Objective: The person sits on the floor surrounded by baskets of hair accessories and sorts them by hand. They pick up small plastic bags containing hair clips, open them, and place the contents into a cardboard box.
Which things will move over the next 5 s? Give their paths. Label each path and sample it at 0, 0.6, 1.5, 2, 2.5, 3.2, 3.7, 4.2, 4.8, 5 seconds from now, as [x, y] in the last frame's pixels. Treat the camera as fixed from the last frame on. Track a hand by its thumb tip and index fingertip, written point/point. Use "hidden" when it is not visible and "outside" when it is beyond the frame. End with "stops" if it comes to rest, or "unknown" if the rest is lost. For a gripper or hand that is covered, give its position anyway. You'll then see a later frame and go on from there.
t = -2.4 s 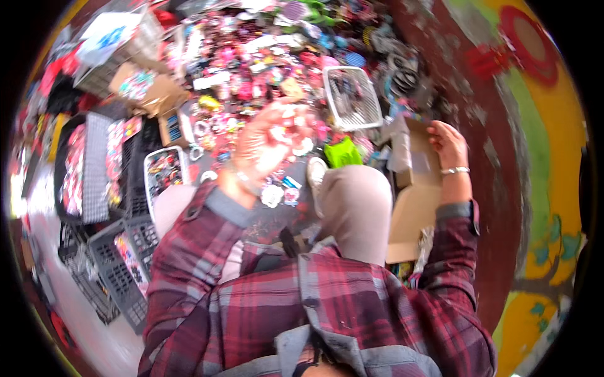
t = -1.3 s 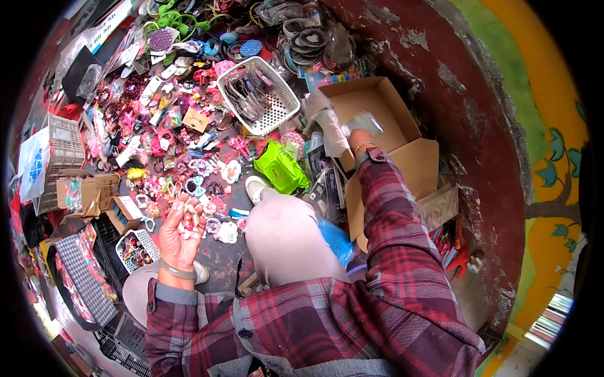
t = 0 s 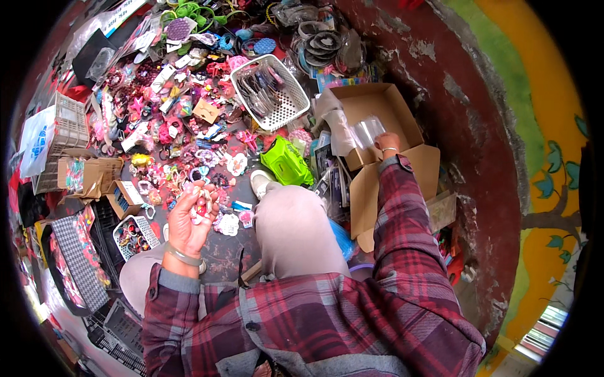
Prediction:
small clear plastic bag: [369, 132] [376, 125] [133, 223] [135, 228] [103, 223] [94, 218] [113, 222] [140, 215] stops
handful of small pink hair clips: [201, 207] [198, 213] [135, 246] [126, 246] [97, 251] [101, 248] hidden hidden hidden hidden
left hand: [193, 193]/[199, 181] [192, 198]/[192, 194] [124, 228]/[129, 219] [110, 227]/[114, 223] [80, 237]/[84, 236] [84, 232]/[88, 230] [95, 231]/[95, 218] [135, 225]/[139, 220] [137, 222]/[141, 214] [141, 224]/[145, 215]
right hand: [377, 137]/[379, 140] [387, 102]/[386, 100] [193, 248]/[169, 243] [197, 228]/[177, 227] [128, 157]/[120, 154] [133, 218]/[117, 217] [137, 194]/[136, 196] [164, 198]/[159, 199] [149, 211]/[151, 206] [158, 209]/[157, 203]

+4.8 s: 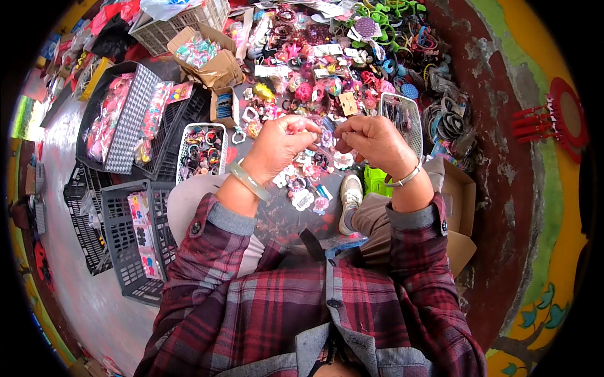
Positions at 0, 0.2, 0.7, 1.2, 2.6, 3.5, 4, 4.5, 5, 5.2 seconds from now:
small clear plastic bag: [327, 136] [328, 136] [331, 133] [326, 123] [327, 107] [323, 124] [314, 117] [312, 108] [295, 106] [279, 111]
left hand: [315, 135]/[318, 132] [317, 139]/[320, 136] [327, 145]/[332, 137] [317, 126]/[326, 131] [311, 121]/[311, 121] [315, 116]/[319, 116] [308, 114]/[311, 116] [311, 116]/[309, 108] [284, 109]/[288, 105] [256, 108]/[259, 105]
right hand: [342, 138]/[339, 135] [343, 142]/[341, 137] [337, 141]/[352, 129] [339, 127]/[344, 114] [318, 151]/[316, 146] [336, 131]/[335, 126] [320, 136]/[318, 130] [324, 131]/[318, 114] [308, 132]/[290, 116] [320, 135]/[312, 126]

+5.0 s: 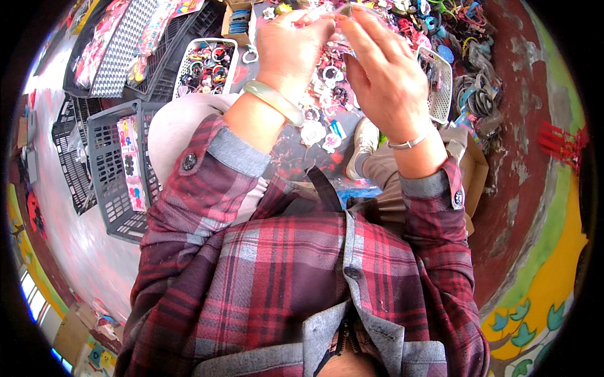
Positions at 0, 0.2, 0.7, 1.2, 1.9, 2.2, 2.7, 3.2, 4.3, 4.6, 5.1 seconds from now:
small clear plastic bag: [344, 19] [325, 18] [320, 23] [321, 32] [381, 32] [376, 30] [373, 33] [377, 32] [377, 30] [384, 40] [381, 44]
left hand: [329, 19]/[334, 16] [296, 7]/[298, 6] [266, 22]/[273, 19] [288, 30]/[290, 28] [367, 26]/[367, 24] [367, 21]/[366, 26] [371, 22]/[369, 31] [362, 17]/[363, 22] [359, 13]/[358, 15] [371, 27]/[366, 34] [377, 26]/[376, 30]
right hand: [361, 51]/[348, 22] [364, 61]/[357, 49] [304, 146]/[300, 143] [307, 123]/[308, 122] [402, 29]/[405, 26] [388, 37]/[390, 37] [387, 50]/[370, 42] [410, 33]/[401, 25] [423, 30]/[422, 19] [415, 38]/[406, 30] [408, 45]/[399, 39]

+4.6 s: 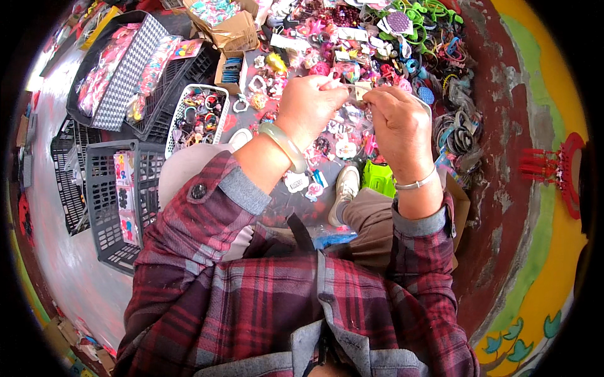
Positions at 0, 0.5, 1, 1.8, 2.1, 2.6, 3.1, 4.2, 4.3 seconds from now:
small clear plastic bag: [353, 106] [350, 110] [358, 88] [357, 84] [358, 85] [347, 98] [347, 109] [354, 91] [354, 91]
left hand: [343, 92]/[338, 99] [347, 92]/[347, 95] [332, 76]/[334, 79] [332, 67]/[339, 68] [329, 67]/[336, 67] [327, 73]/[328, 74] [345, 89]/[338, 101] [338, 77]/[334, 86] [338, 78]/[333, 87]
right hand: [380, 103]/[372, 96] [374, 109]/[366, 103] [324, 116]/[330, 102] [328, 107]/[329, 101] [323, 112]/[326, 111] [379, 95]/[385, 87] [363, 104]/[362, 96] [332, 110]/[338, 94] [330, 110]/[337, 94]

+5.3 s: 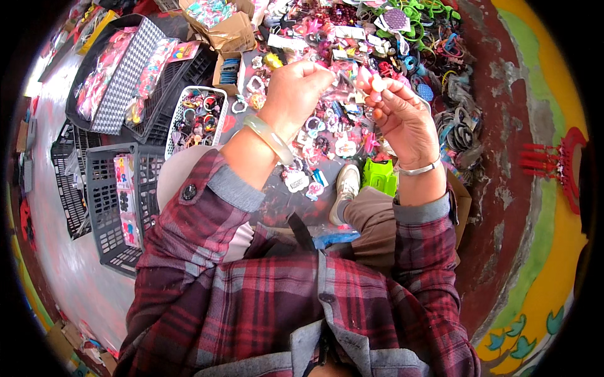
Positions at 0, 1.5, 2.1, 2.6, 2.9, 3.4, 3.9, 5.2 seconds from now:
small clear plastic bag: [345, 94] [352, 112] [344, 88] [344, 82] [348, 88] [376, 91] [372, 87] [353, 93]
handful of small pink hair clips: [372, 89] [342, 118] [353, 100] [346, 97] [351, 96] [370, 89] [365, 87] [347, 107]
left hand: [329, 76]/[332, 81] [321, 65]/[327, 84] [345, 78]/[354, 80] [345, 82]/[346, 81] [351, 102]/[353, 93] [355, 123]/[356, 120] [368, 115]/[375, 97] [340, 78]/[344, 82]
right hand: [389, 90]/[381, 83] [395, 93]/[390, 74] [364, 100]/[354, 104] [368, 99]/[362, 98] [374, 96]/[367, 92] [400, 82]/[377, 72] [391, 89]/[380, 77] [382, 87]/[365, 79]

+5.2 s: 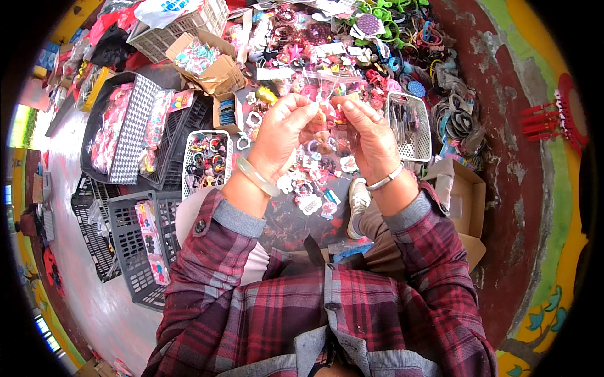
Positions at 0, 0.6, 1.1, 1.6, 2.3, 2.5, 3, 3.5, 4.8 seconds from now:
small clear plastic bag: [327, 115] [327, 122] [329, 129] [328, 137] [325, 142] [331, 141] [330, 148] [335, 140] [330, 138]
handful of small pink hair clips: [326, 129] [322, 137] [325, 144] [322, 150] [325, 151] [324, 153] [330, 159] [324, 153] [325, 147]
left hand: [313, 104]/[317, 107] [313, 103]/[316, 105] [318, 104]/[327, 112] [318, 101]/[330, 111] [314, 101]/[329, 107] [316, 104]/[329, 106] [328, 121]/[336, 112] [325, 118]/[336, 107] [309, 103]/[325, 100]
right hand: [352, 102]/[337, 99] [351, 103]/[333, 103] [359, 98]/[343, 97] [359, 96]/[345, 99] [358, 100]/[347, 99] [366, 92]/[365, 83] [338, 119]/[336, 111] [360, 99]/[363, 97] [355, 112]/[349, 103]

